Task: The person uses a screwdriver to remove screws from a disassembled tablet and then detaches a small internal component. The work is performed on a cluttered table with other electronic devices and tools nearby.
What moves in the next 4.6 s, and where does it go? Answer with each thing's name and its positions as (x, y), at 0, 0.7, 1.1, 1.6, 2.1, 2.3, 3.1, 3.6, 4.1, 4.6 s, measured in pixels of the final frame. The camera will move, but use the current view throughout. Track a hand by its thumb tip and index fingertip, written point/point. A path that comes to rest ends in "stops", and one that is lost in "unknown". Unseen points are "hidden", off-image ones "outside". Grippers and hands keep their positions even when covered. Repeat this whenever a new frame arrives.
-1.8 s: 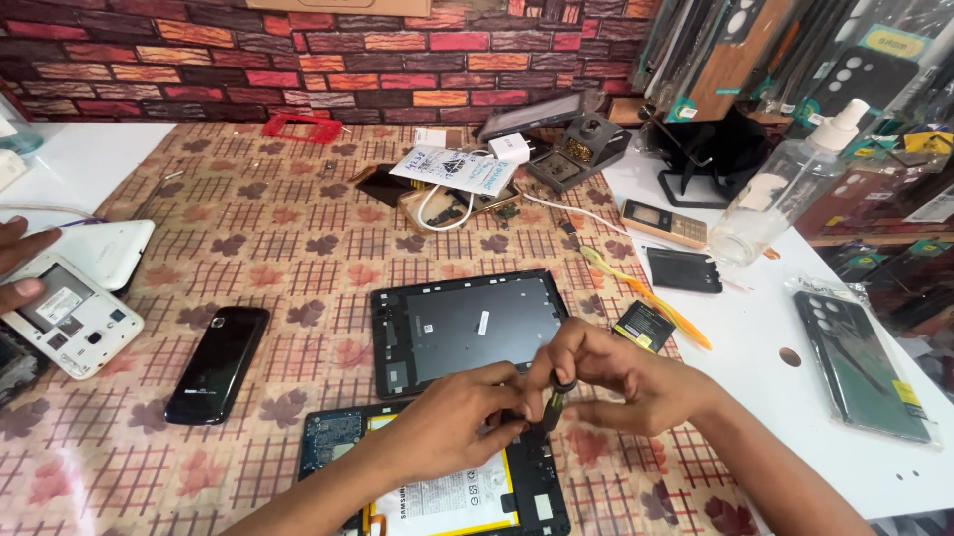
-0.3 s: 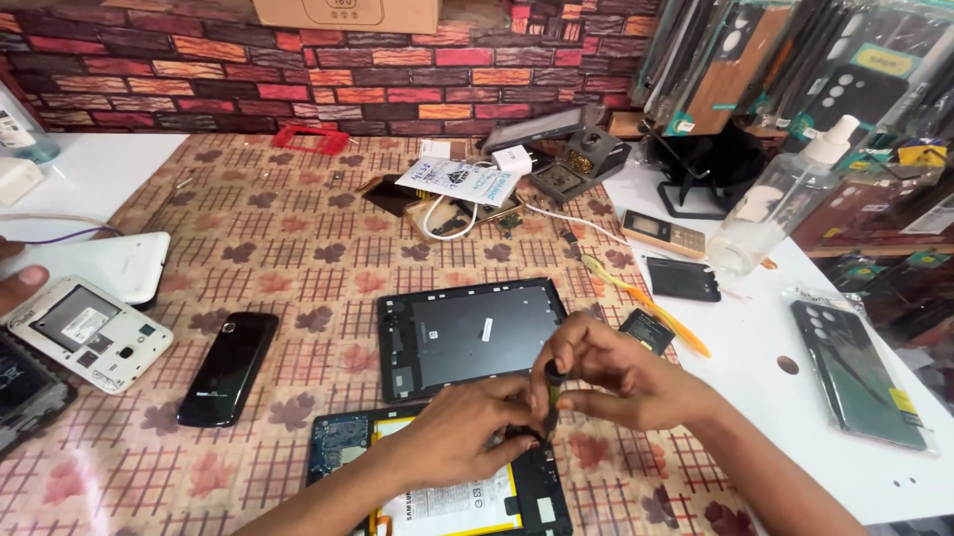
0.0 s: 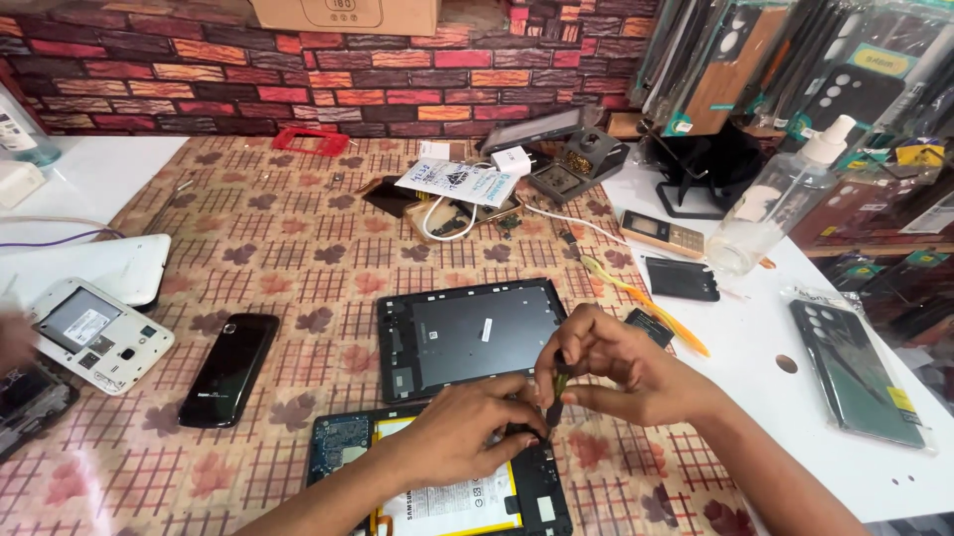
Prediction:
black and green screwdriver: (558, 393) (567, 367) (555, 400) (547, 408) (546, 414) (545, 410) (544, 406) (543, 409) (539, 396) (555, 375)
left hand: (528, 447)/(538, 438) (525, 438)/(521, 425) (489, 373)/(482, 366) (489, 386)/(495, 368) (523, 456)/(524, 439) stops
right hand: (565, 400)/(569, 363) (579, 371)/(596, 331) (564, 398)/(577, 366) (554, 412)/(563, 377) (557, 429)/(557, 385) (560, 423)/(559, 380) (559, 423)/(556, 373) (559, 429)/(557, 377) (552, 407)/(548, 360) (567, 386)/(573, 336)

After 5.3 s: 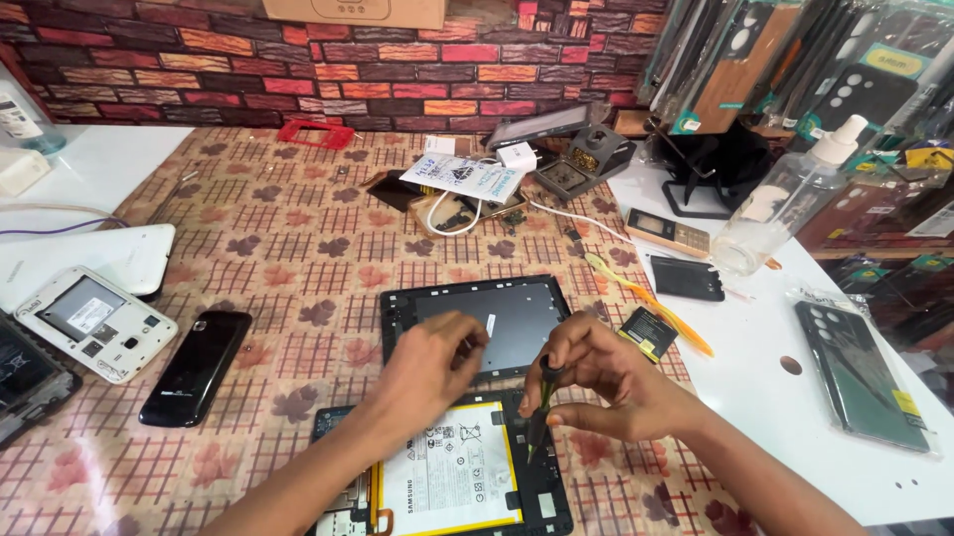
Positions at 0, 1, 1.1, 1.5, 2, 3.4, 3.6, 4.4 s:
black and green screwdriver: (543, 405) (542, 467) (542, 472) (533, 497) (544, 489) (550, 479) (547, 485) (546, 474)
left hand: (472, 357)/(478, 345) (521, 485)/(524, 462) (520, 488)/(524, 463) (512, 497)/(528, 461) (509, 527)/(532, 474) (504, 524)/(530, 478) (504, 523)/(539, 467) outside/(524, 497)
right hand: (556, 419)/(559, 367) (559, 490)/(554, 436) (556, 496)/(553, 440) (547, 522)/(547, 471) (558, 513)/(558, 463) (558, 506)/(559, 453) (561, 506)/(563, 459) (554, 499)/(557, 451)

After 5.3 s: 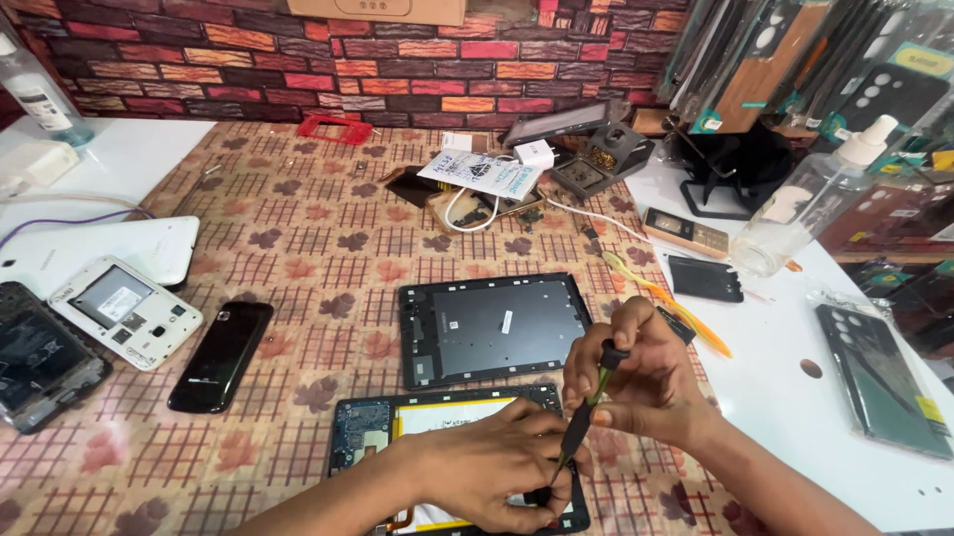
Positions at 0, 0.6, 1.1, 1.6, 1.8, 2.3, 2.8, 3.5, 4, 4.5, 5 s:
black and green screwdriver: (589, 405) (578, 447) (578, 462) (584, 469) (585, 469) (584, 470) (604, 511) (594, 483) stops
left hand: (544, 525)/(545, 504) (511, 370)/(509, 363) (494, 349)/(499, 323) (535, 465)/(552, 433) (533, 472)/(549, 442) (536, 479)/(548, 446) (540, 496)/(556, 464) (533, 523)/(561, 485) (538, 524)/(560, 488) (537, 523)/(561, 491) (537, 524)/(558, 496)
right hand: (595, 417)/(622, 345) (584, 477)/(587, 420) (581, 487)/(584, 436) (589, 496)/(594, 448) (589, 494)/(593, 447) (588, 497)/(594, 449) (614, 528)/(629, 514) (608, 509)/(611, 467) (608, 504)/(614, 458) stops

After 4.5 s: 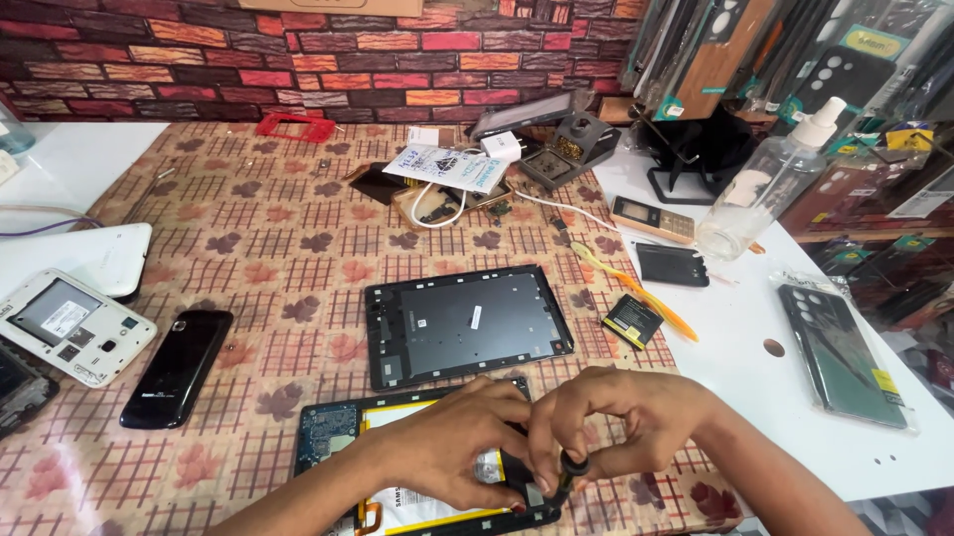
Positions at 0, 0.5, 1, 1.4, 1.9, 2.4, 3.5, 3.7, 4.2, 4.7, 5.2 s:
black and green screwdriver: (568, 478) (564, 479) (563, 473) (554, 470) (563, 475) (592, 425) (527, 352) (534, 360) (540, 361) (518, 341) (520, 338)
black plastic internal cover piece: (534, 499) (534, 499) (534, 499) (534, 499) (534, 499) (534, 499) (534, 499) (534, 499) (523, 448) stops
left hand: (513, 519)/(537, 485) (513, 520)/(534, 490) (516, 518)/(537, 492) (523, 516)/(535, 502) (528, 524)/(550, 500) (539, 491)/(543, 471) (512, 481)/(496, 386) (506, 480)/(475, 402) (508, 475)/(461, 412) (510, 474)/(466, 408) (516, 471)/(488, 379)
right hand: (581, 486)/(582, 451) (584, 492)/(579, 453) (575, 486)/(576, 446) (571, 489)/(566, 446) (574, 481)/(581, 449) (601, 423)/(607, 377) (549, 384)/(519, 382) (552, 388)/(522, 385) (540, 383)/(525, 383) (544, 386)/(523, 375) (556, 386)/(527, 365)

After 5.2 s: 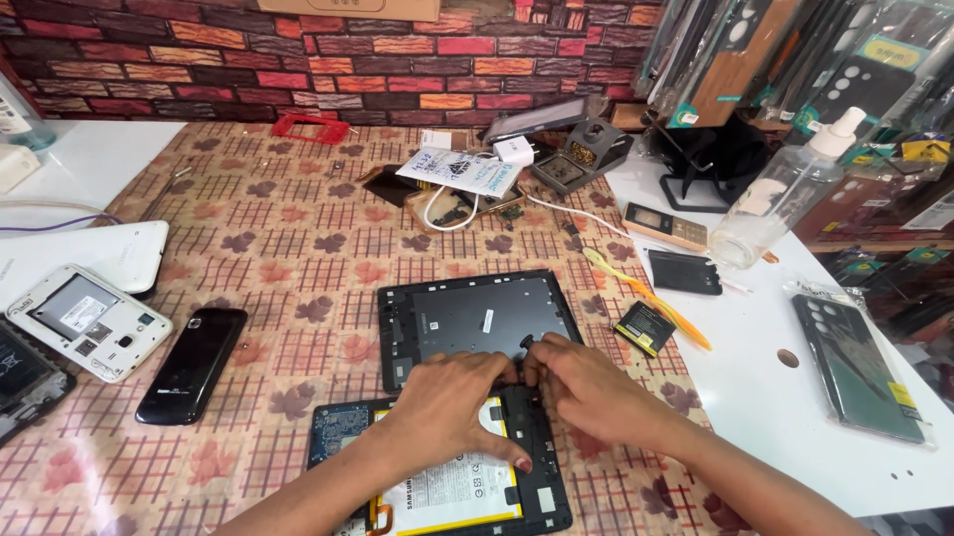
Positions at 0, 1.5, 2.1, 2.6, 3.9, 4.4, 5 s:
black and green screwdriver: (532, 344) hidden (583, 304) (591, 318) stops
black plastic internal cover piece: (535, 453) (637, 332) (647, 325) stops
left hand: (527, 478)/(498, 385) (526, 448)/(529, 433) (530, 451)/(526, 439) (528, 451)/(524, 438) (522, 439)/(527, 433) (521, 438)/(532, 431) (506, 424)/(517, 410)
right hand: (567, 393)/(538, 371) (611, 295)/(636, 297) (575, 305)/(575, 272) (548, 357)/(537, 354) (545, 396)/(538, 393) stops

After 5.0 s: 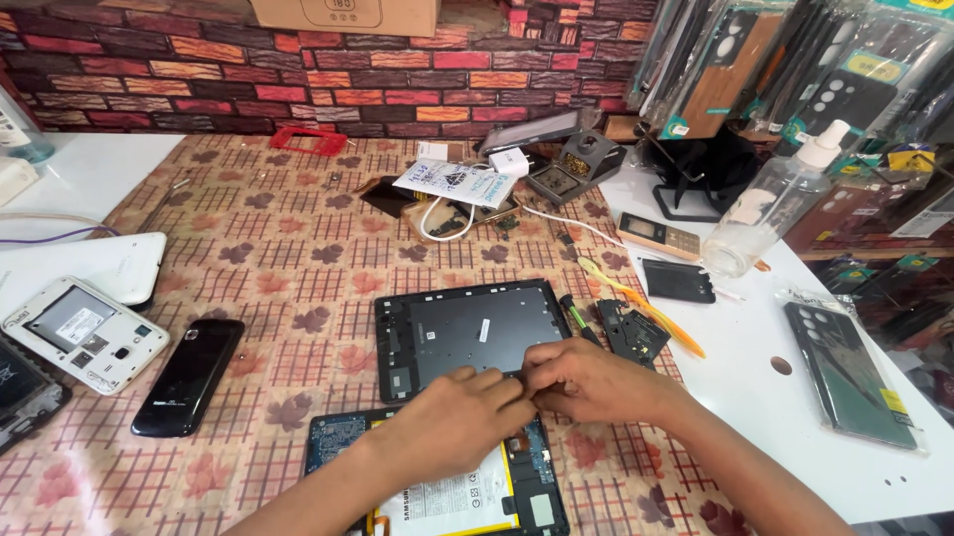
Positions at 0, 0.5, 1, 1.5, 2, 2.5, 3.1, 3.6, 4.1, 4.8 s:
left hand: (504, 433)/(516, 419) (511, 446)/(496, 405) (514, 452)/(506, 421) (519, 487)/(537, 466) (517, 488)/(537, 459) (519, 493)/(540, 455) (515, 498)/(527, 464) (508, 494)/(509, 473) (505, 468)/(500, 447) (508, 474)/(501, 429)
right hand: (540, 408)/(537, 406) (539, 406)/(525, 401) (539, 405)/(529, 399) (532, 387)/(517, 377) (530, 387)/(519, 380) (528, 388)/(518, 381) (531, 400)/(520, 391) (528, 406)/(523, 400) (539, 399)/(527, 394) (546, 407)/(527, 403)

